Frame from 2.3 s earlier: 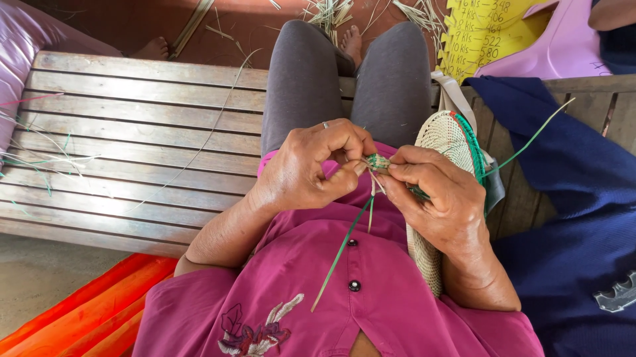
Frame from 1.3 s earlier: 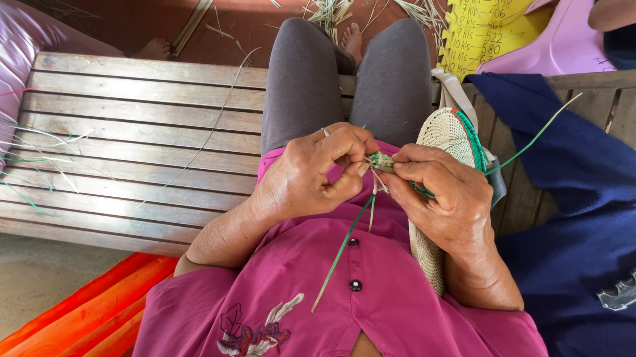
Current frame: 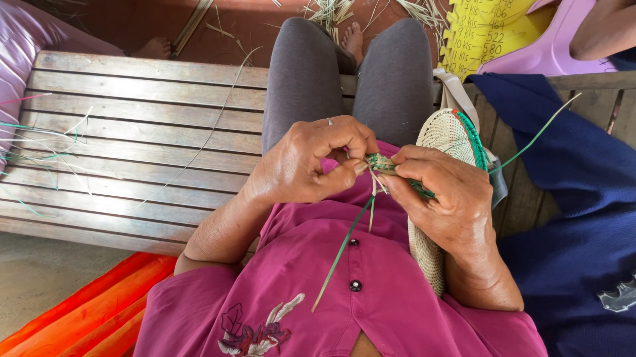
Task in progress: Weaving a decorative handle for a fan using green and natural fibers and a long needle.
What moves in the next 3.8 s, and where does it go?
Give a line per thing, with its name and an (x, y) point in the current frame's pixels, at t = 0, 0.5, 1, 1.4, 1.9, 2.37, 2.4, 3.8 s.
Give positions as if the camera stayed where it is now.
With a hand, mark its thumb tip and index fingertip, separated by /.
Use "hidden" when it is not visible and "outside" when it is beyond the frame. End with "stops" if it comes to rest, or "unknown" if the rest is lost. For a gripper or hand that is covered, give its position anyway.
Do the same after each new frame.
left hand: (363, 161)/(354, 166) (362, 160)/(358, 164) (364, 160)/(359, 164) (368, 168)/(366, 159) (358, 152)/(362, 152) (377, 155)/(377, 152) (377, 155)/(378, 152) (377, 180)/(377, 168)
right hand: (385, 171)/(393, 171) (381, 170)/(392, 169) (384, 171)/(389, 167) (382, 172)/(388, 165) (400, 172)/(389, 166) (401, 173)/(390, 164) (402, 174)/(389, 164) (388, 183)/(390, 165)

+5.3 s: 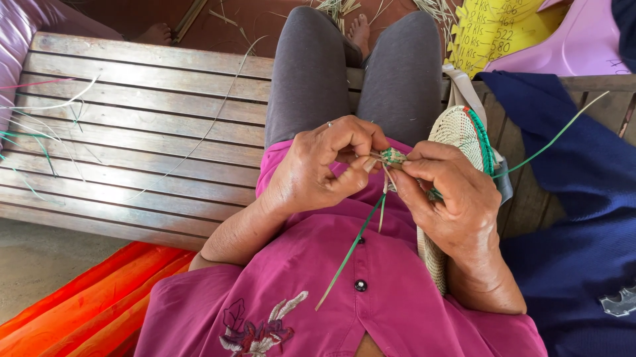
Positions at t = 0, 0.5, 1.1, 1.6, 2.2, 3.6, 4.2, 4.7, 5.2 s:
left hand: (367, 157)/(360, 161) (369, 155)/(362, 160) (370, 155)/(363, 162) (370, 158)/(364, 165) (367, 158)/(361, 164) (368, 153)/(363, 155) (374, 151)/(370, 155) (390, 166)/(383, 161) (394, 174)/(396, 144)
right hand: (395, 165)/(404, 166) (392, 160)/(401, 164) (393, 160)/(401, 165) (395, 163)/(406, 166) (391, 163)/(405, 168) (386, 163)/(402, 165) (390, 161)/(403, 165) (395, 162)/(403, 168) (415, 194)/(429, 184)

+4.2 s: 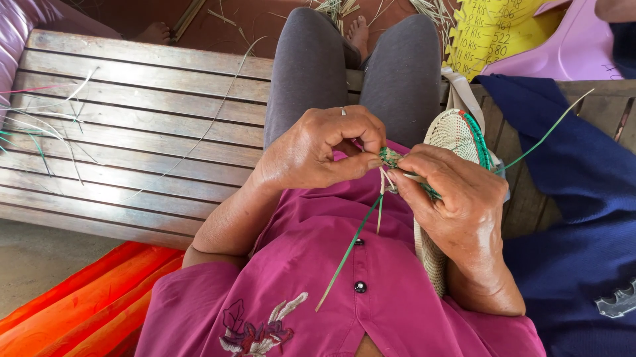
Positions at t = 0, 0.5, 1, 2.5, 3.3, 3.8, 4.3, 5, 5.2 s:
woven straw fan with green trim: (445, 184) (448, 186) (449, 188) (457, 189) (451, 189) (455, 192) (465, 196) (472, 196) (474, 197)
left hand: (376, 154)/(372, 158) (392, 170)/(385, 164) (396, 177)/(398, 148) (396, 161)/(403, 155) (389, 165)/(397, 153) (390, 161)/(400, 155) (403, 182)/(421, 174) (404, 198)/(397, 182) (408, 190)/(412, 185)
right hand: (391, 164)/(404, 168) (397, 166)/(405, 172) (416, 197)/(430, 187) (425, 182)/(418, 178) (413, 181)/(409, 169) (402, 167)/(405, 169) (418, 172)/(419, 171) (411, 185)/(409, 181) (410, 183)/(407, 179)

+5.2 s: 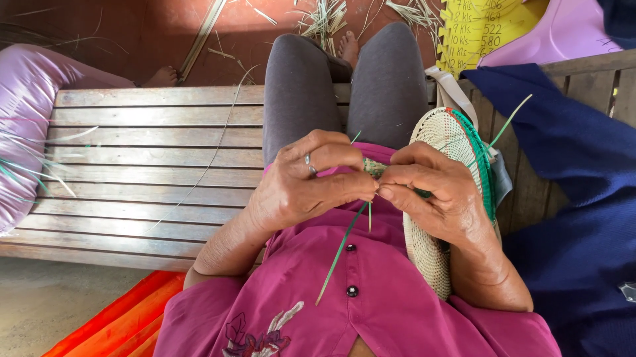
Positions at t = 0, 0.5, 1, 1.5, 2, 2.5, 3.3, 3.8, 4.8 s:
woven straw fan with green trim: (438, 189) (436, 188) (436, 187) (434, 187) (435, 186) (435, 185) (417, 191) (419, 209) (345, 257)
left hand: (369, 190)/(374, 184) (353, 177)/(355, 181) (352, 177)/(357, 178) (355, 174)/(362, 172) (370, 180)/(370, 168) (369, 170)/(374, 165) (371, 178)/(386, 156) (379, 190)/(409, 170) (310, 214)/(318, 202)
right hand: (382, 183)/(379, 180) (381, 177)/(388, 173) (380, 177)/(387, 174) (379, 176)/(387, 172) (375, 180)/(387, 173) (388, 173)/(392, 175) (408, 182)/(417, 187) (452, 171)/(457, 167) (328, 234)/(344, 242)

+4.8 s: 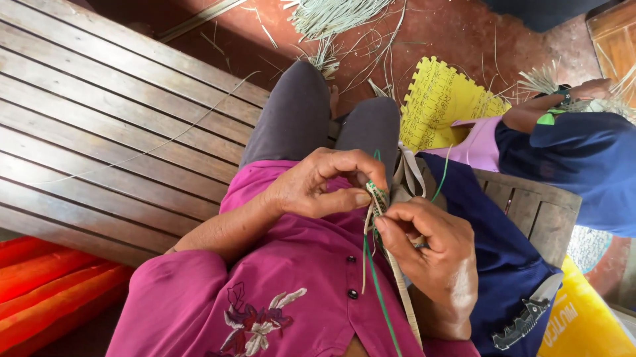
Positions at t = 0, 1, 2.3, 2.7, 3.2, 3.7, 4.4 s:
left hand: (370, 196)/(383, 188) (369, 183)/(375, 188) (368, 195)/(379, 181) (372, 191)/(379, 181) (368, 189)/(374, 182) (371, 195)/(382, 182) (371, 196)/(381, 187)
right hand: (378, 217)/(386, 227) (384, 214)/(380, 197) (388, 213)/(384, 194) (387, 215)/(384, 193) (380, 208)/(378, 193) (377, 203)/(384, 199) (374, 205)/(379, 198)

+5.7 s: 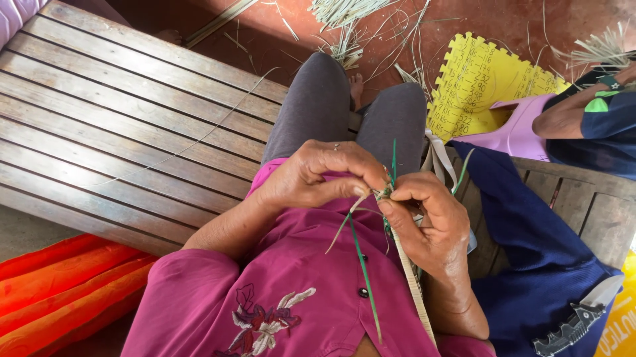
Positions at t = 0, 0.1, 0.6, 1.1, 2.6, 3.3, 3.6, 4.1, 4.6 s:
left hand: (374, 193)/(386, 184) (368, 187)/(381, 184) (379, 195)/(388, 192) (380, 199)/(392, 194) (370, 189)/(385, 188) (372, 192)/(385, 197) (375, 193)/(384, 190) (379, 195)/(400, 181) (386, 193)/(403, 176)
right hand: (382, 199)/(392, 194) (382, 199)/(395, 194) (382, 209)/(386, 201) (384, 202)/(388, 204) (379, 200)/(398, 196) (377, 199)/(393, 188) (380, 200)/(392, 190) (392, 200)/(399, 207) (387, 198)/(390, 207)

